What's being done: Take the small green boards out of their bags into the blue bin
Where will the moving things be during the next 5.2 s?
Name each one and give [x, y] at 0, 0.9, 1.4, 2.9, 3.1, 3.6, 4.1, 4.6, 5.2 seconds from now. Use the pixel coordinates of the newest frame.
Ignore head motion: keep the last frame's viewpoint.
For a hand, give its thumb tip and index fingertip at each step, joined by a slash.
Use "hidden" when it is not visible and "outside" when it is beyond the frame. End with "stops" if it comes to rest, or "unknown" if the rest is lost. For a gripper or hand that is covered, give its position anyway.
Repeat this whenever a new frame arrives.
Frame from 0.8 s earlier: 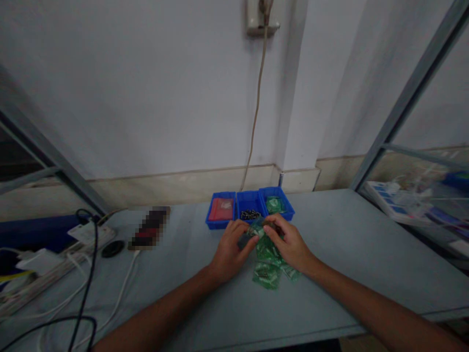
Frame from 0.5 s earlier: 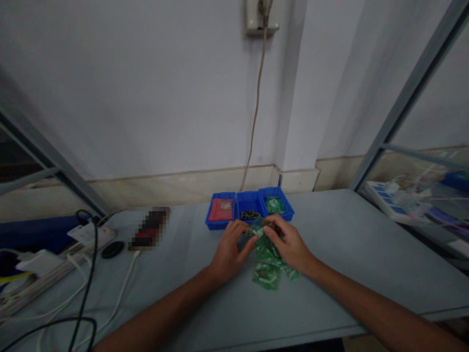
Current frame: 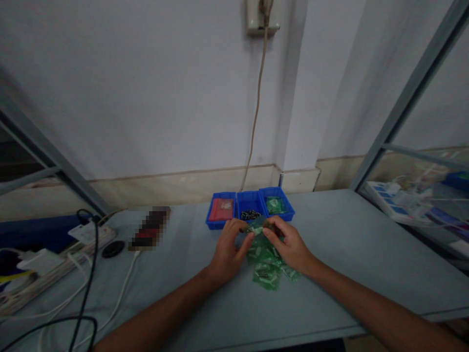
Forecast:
left hand: [251, 234]/[251, 234] [252, 235]/[252, 236] [253, 235]/[252, 238] [255, 237]/[255, 237] [255, 238]/[255, 237] [255, 239]/[255, 239] [254, 236]/[254, 236] [254, 237]/[252, 221] [252, 236]/[254, 223]
right hand: [264, 230]/[263, 231] [260, 235]/[269, 241] [261, 232]/[267, 238] [266, 231]/[266, 235] [264, 233]/[265, 234] [265, 233]/[264, 235] [264, 236]/[261, 224] [264, 239]/[261, 222] [262, 236]/[260, 229]

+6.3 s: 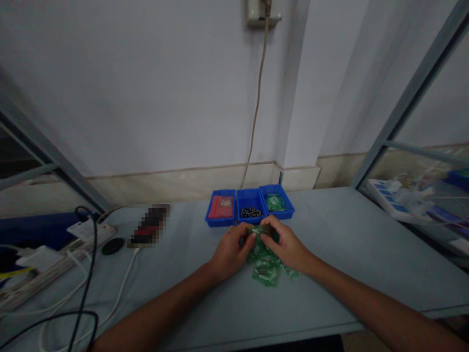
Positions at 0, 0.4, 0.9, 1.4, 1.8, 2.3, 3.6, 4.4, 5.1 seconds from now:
left hand: [254, 235]/[256, 237] [254, 233]/[254, 236] [253, 233]/[255, 238] [253, 233]/[255, 227] [249, 232]/[253, 218] [253, 236]/[258, 219] [251, 228]/[254, 235] [252, 234]/[256, 227] [251, 230]/[250, 239]
right hand: [262, 236]/[261, 233] [261, 235]/[259, 231] [261, 236]/[259, 233] [261, 232]/[259, 224] [263, 228]/[262, 216] [264, 227]/[264, 225] [264, 224]/[262, 225] [265, 225]/[270, 226] [264, 228]/[259, 230]

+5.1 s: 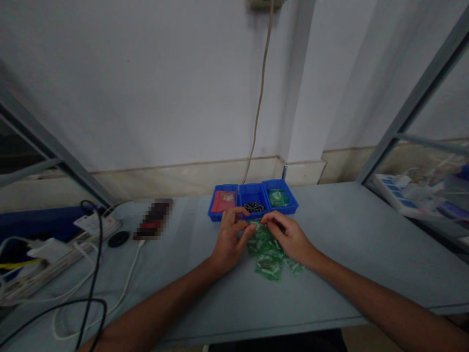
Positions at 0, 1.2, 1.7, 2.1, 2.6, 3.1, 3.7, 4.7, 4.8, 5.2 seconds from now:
small green plastic bag with board: [259, 230] [262, 221] [261, 227] [259, 225] stops
left hand: [254, 224]/[252, 233] [256, 229]/[257, 218] [256, 226]/[256, 224] [252, 222]/[250, 211] [252, 223]/[254, 212] [248, 221]/[256, 214] [252, 221]/[249, 233] [251, 226]/[259, 216] [252, 227]/[257, 216] [254, 222]/[246, 236]
right hand: [267, 222]/[262, 225] [268, 218]/[275, 233] [268, 220]/[268, 224] [265, 225]/[266, 218] [267, 223]/[267, 213] [270, 220]/[261, 216] [269, 220]/[266, 213] [270, 222]/[266, 213] [270, 222]/[264, 215] [266, 227]/[264, 220]

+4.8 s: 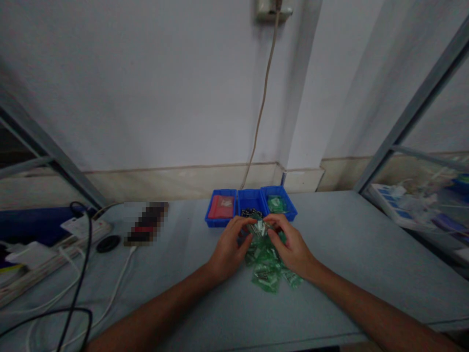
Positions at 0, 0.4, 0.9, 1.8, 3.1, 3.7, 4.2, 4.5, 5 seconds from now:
small green plastic bag with board: [259, 228] [258, 231] [256, 239] [262, 231] [255, 235] [259, 227] [258, 228] [262, 222] [274, 239]
left hand: [250, 235]/[256, 223] [253, 230]/[245, 244] [252, 227]/[246, 243] [253, 234]/[261, 224] [248, 228]/[251, 228] [252, 236]/[256, 218] [253, 231]/[254, 233] [254, 231]/[254, 227] [265, 252]/[264, 242]
right hand: [269, 231]/[264, 223] [265, 235]/[264, 228] [266, 238]/[259, 234] [268, 225]/[273, 217] [262, 234]/[260, 227] [267, 223]/[267, 222] [263, 230]/[262, 226] [267, 223]/[273, 233] [291, 205]/[284, 208]

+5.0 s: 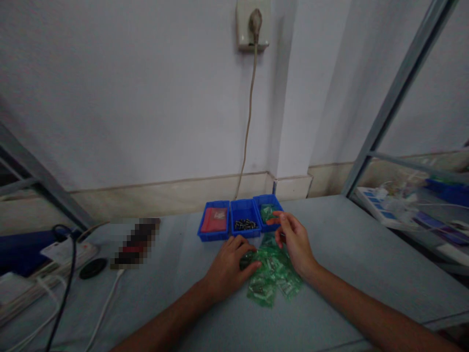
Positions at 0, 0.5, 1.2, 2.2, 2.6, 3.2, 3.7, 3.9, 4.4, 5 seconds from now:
small green plastic bag with board: hidden hidden hidden [251, 260] [251, 260] [251, 260] [249, 250] [245, 245] stops
left hand: [259, 263]/[258, 254] [257, 264]/[257, 253] [249, 253]/[249, 257] [244, 246]/[248, 234] [248, 256]/[255, 254] [250, 254]/[251, 256] [253, 254]/[250, 253] [249, 249]/[249, 250] [247, 246]/[246, 253] [247, 248]/[249, 251]
right hand: [281, 214]/[275, 217] [269, 223]/[267, 227] [252, 262]/[253, 257] [257, 241]/[258, 248] [256, 248]/[256, 250] [253, 257]/[256, 257] [259, 241]/[259, 246] [256, 245]/[256, 245] [256, 244]/[262, 250] [256, 246]/[258, 248]

